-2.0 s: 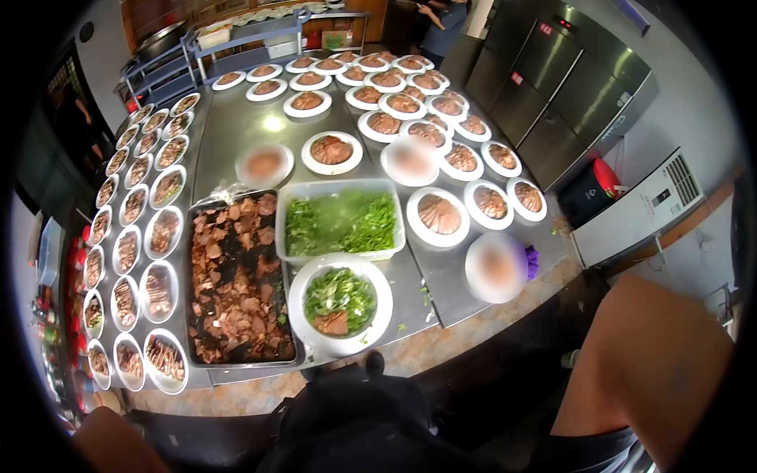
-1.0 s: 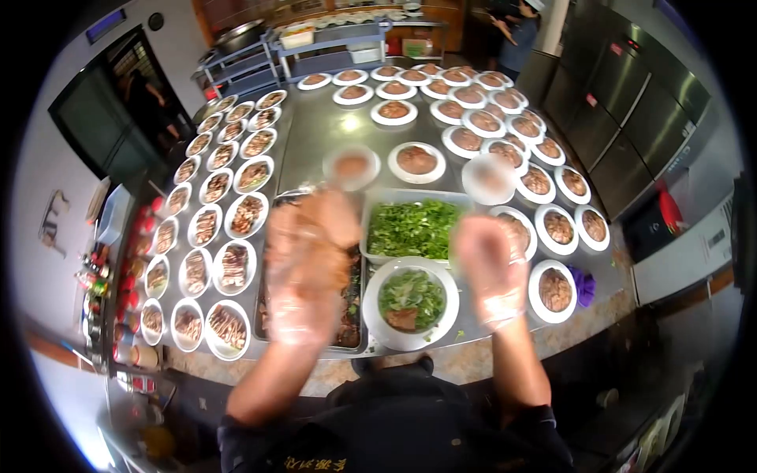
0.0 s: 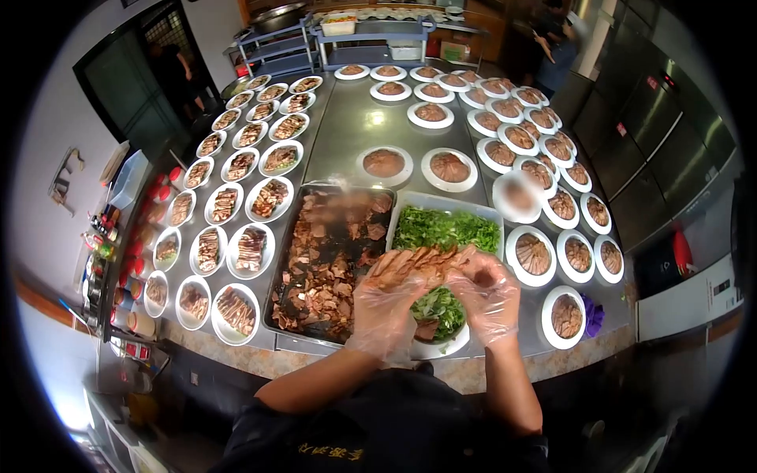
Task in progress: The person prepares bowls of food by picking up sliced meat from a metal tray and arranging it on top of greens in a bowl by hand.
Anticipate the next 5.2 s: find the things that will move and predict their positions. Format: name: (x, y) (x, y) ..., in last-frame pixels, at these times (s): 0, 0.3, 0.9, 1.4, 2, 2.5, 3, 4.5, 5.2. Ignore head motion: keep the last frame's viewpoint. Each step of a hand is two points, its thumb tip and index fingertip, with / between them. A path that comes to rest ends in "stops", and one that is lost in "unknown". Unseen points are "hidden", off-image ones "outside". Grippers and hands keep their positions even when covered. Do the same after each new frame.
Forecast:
fanned stack of meat slices: (414, 264) (410, 270) (418, 324) (424, 325) (419, 323) (427, 318) (435, 323) (429, 322) (441, 321)
left hand: (423, 277)/(422, 261) (420, 283)/(416, 264) (401, 318)/(396, 301) (413, 324)/(409, 307) (414, 326)/(410, 306) (428, 326)/(425, 304) (427, 324)/(426, 309) (423, 322)/(429, 308) (435, 332)/(440, 313)
right hand: (449, 277)/(458, 270) (437, 282)/(446, 274) (441, 339)/(447, 328) (440, 334)/(446, 321) (446, 330)/(451, 319) (444, 323)/(451, 310) (450, 331)/(448, 321) (443, 325)/(449, 310) (453, 324)/(466, 299)

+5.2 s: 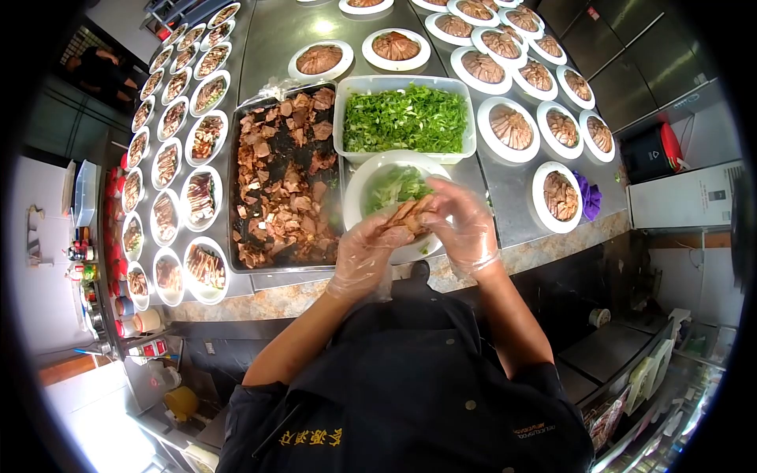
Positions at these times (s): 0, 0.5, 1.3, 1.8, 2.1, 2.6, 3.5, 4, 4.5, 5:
fanned stack of meat slices: (407, 218) (421, 218) (425, 211) (417, 218) (417, 219) (413, 224) (397, 224) stops
left hand: (400, 233)/(403, 207) (397, 232)/(394, 217) (425, 183)/(437, 173) (438, 193)/(444, 191) (442, 191)/(449, 191) (425, 186)/(443, 190) (375, 177)/(385, 165) (298, 153)/(300, 151) (317, 104)/(326, 85) (316, 104)/(323, 95)
right hand: (421, 220)/(431, 182) (446, 210)/(447, 198) (444, 204)/(448, 189) (434, 220)/(445, 203) (443, 216)/(451, 203) (444, 221)/(450, 211) (448, 210)/(447, 195) (441, 186)/(448, 169) (432, 216)/(449, 216) (414, 254)/(433, 264)

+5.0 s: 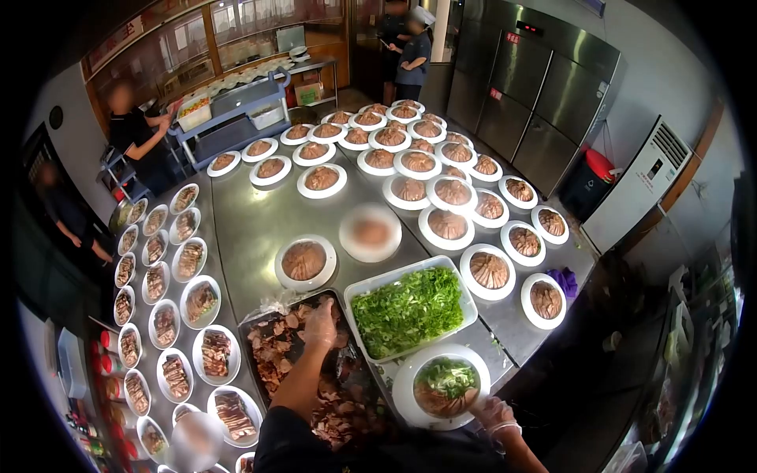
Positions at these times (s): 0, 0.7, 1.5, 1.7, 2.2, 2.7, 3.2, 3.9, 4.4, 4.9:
small stack of meat slices: (319, 306) (419, 370) (362, 414) (359, 421) (373, 429) (386, 436) (377, 435) (360, 411) (362, 422) (373, 426)
left hand: (330, 319)/(332, 308) (415, 383)/(416, 359) (346, 430)/(344, 413) (312, 432)/(306, 412) (347, 436)/(348, 413) (315, 403)/(313, 388) (341, 395)/(330, 381) (347, 407)/(346, 398) (350, 431)/(332, 408) (337, 417)/(332, 408)
right hand: (468, 412)/(482, 410) (427, 382)/(430, 368) (363, 428)/(366, 408) (357, 426)/(355, 412) (373, 440)/(373, 425) (387, 442)/(388, 433) (377, 441)/(376, 432) (362, 417)/(364, 398) (363, 427)/(363, 412) (371, 434)/(370, 416)

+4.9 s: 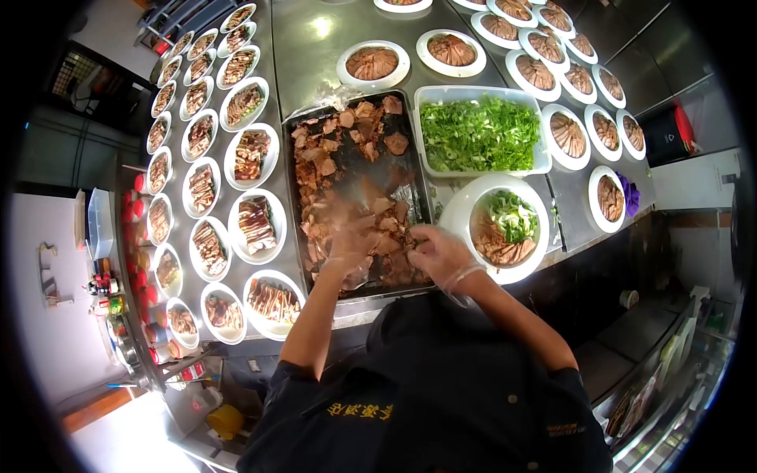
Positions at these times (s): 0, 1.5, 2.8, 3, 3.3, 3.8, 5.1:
small stack of meat slices: (416, 246) (472, 212) (540, 281) (546, 278) (560, 280) (548, 275) (527, 245)
left hand: (374, 232)/(370, 221) (458, 224)/(466, 220) (533, 280)/(530, 259) (532, 282)/(529, 259) (546, 291)/(543, 266) (539, 282)/(535, 259) (513, 262)/(509, 254)
right hand: (412, 255)/(416, 232) (471, 224)/(485, 204) (541, 285)/(550, 271) (555, 283)/(566, 270) (565, 288)/(575, 276) (555, 283)/(559, 258) (539, 235)/(537, 227)

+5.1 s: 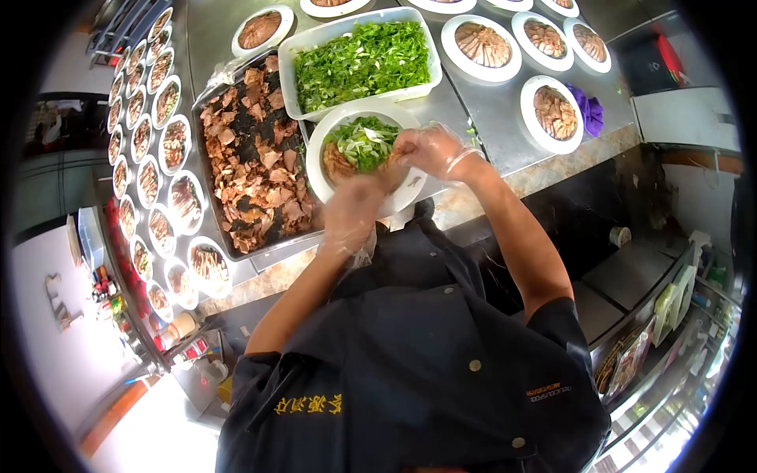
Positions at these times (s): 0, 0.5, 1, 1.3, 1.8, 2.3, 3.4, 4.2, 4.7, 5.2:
small stack of meat slices: (392, 173) (392, 168) (369, 175) (350, 161) (344, 165) (359, 171) hidden (381, 182) stops
meat slice: hidden hidden hidden hidden hidden hidden (422, 201) (405, 147) (395, 150) (388, 145)
left hand: (375, 195)/(374, 187) (390, 188)/(382, 169) (354, 184)/(348, 170) (279, 197)/(285, 193) (271, 166)/(268, 163) (274, 158)/(267, 153) (410, 221)/(412, 198) (344, 201)/(342, 189) (272, 167)/(274, 164) (251, 89)/(247, 86)
right hand: (404, 159)/(402, 149) (405, 173)/(399, 159) (376, 171)/(362, 157) (335, 152)/(328, 140) (316, 157)/(317, 150) (342, 176)/(342, 163) (433, 235)/(442, 217) (419, 148)/(412, 143) (408, 146)/(403, 142) (426, 159)/(426, 157)

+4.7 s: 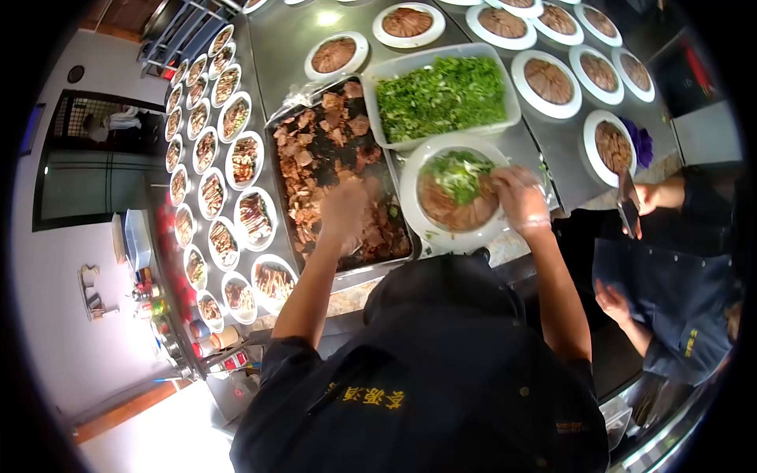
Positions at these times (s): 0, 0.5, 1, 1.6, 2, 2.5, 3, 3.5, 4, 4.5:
handful of meat slices: hidden hidden (345, 88) (348, 90) (453, 156) (499, 183) (454, 176) (468, 168) (456, 178) (452, 197)
left hand: (363, 193)/(363, 190) (331, 113)/(327, 110) (350, 88)/(344, 87) (356, 90)/(353, 85) (438, 134)/(459, 119) (480, 181)/(490, 159) (460, 187)/(458, 166) (470, 178)/(469, 151) (445, 180)/(438, 164) (446, 201)/(448, 193)
right hand: (501, 182)/(498, 178) (519, 194)/(520, 193) (509, 199)/(508, 191) (492, 176)/(490, 166) (470, 161)/(481, 134) (528, 197)/(531, 184) (491, 179)/(490, 169) (484, 175)/(489, 159) (476, 187)/(479, 170) (457, 208)/(463, 197)

